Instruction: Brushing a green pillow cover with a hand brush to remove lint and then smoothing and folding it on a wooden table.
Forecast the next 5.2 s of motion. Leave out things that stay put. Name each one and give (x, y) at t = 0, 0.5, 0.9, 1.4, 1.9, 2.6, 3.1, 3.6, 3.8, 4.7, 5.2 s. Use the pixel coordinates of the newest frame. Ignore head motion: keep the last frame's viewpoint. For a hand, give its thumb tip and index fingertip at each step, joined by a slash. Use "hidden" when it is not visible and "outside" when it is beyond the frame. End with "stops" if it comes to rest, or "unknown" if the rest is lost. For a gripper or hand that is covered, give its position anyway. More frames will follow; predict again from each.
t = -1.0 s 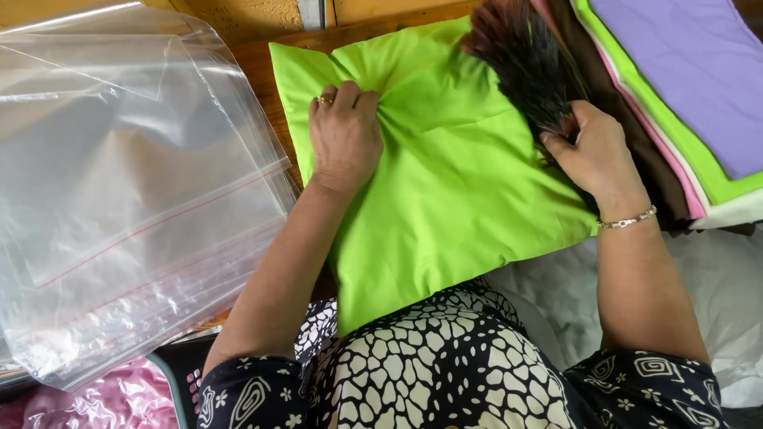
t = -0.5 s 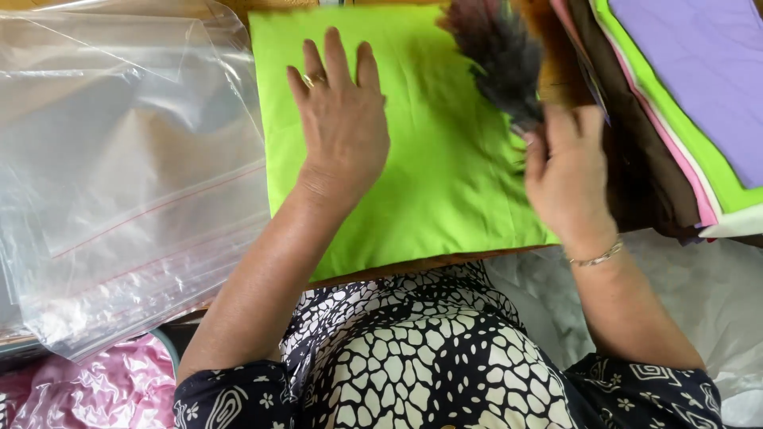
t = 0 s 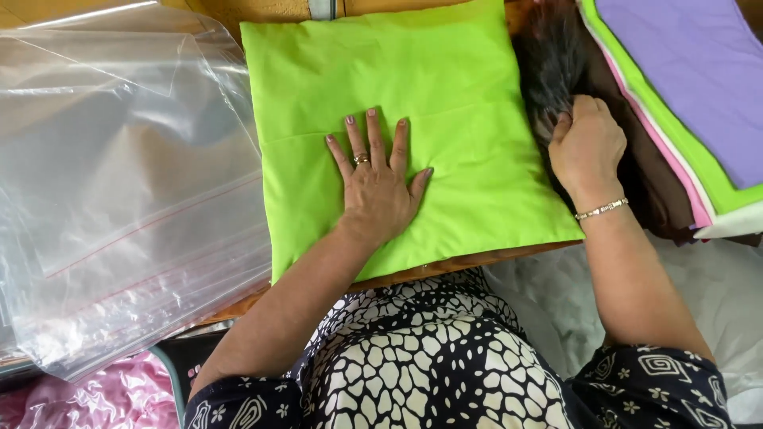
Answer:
lime green pillow cover: (403, 143) (404, 142) (402, 134) (403, 142) (403, 142) (413, 138) (474, 40) (418, 126) (422, 121) (422, 150) (424, 144)
dark feather hand brush: (554, 79) (519, 57) (404, 160) (559, 68) (572, 92) (572, 92) (572, 92) (566, 63) (573, 57) (435, 73) (359, 124)
left hand: (430, 168)/(401, 119) (430, 171)/(404, 126) (430, 169)/(421, 140) (434, 168)/(406, 122) (390, 149)/(351, 102) (334, 106)/(319, 97) (339, 57)/(358, 71) (394, 135)/(359, 91) (428, 176)/(407, 125) (472, 197)/(465, 166) (470, 228)/(448, 142)
right hand: (560, 118)/(570, 111) (533, 101)/(536, 99) (459, 183)/(451, 166) (576, 98)/(586, 85) (489, 148)/(525, 121) (470, 92)/(485, 77) (596, 57)/(591, 28) (582, 132)/(594, 118) (604, 113)/(618, 88) (503, 144)/(487, 120) (439, 173)/(423, 151)

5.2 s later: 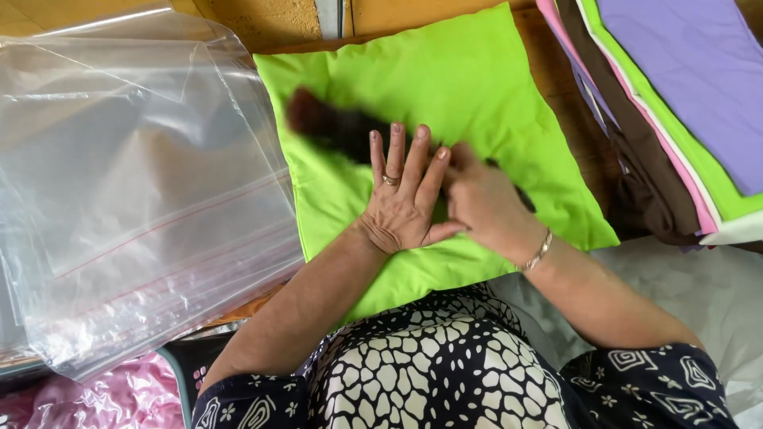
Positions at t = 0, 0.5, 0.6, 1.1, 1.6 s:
dark feather hand brush: (364, 136) (419, 179) (433, 186) (548, 81) (567, 99)
left hand: (472, 235)/(449, 154) (465, 216)/(438, 137) (465, 214)/(440, 134) (460, 191)/(442, 155) (436, 174)/(433, 169)
right hand: (440, 182)/(425, 161) (476, 219)/(468, 196) (483, 216)/(476, 192) (564, 122)/(568, 102) (537, 145)/(547, 148)

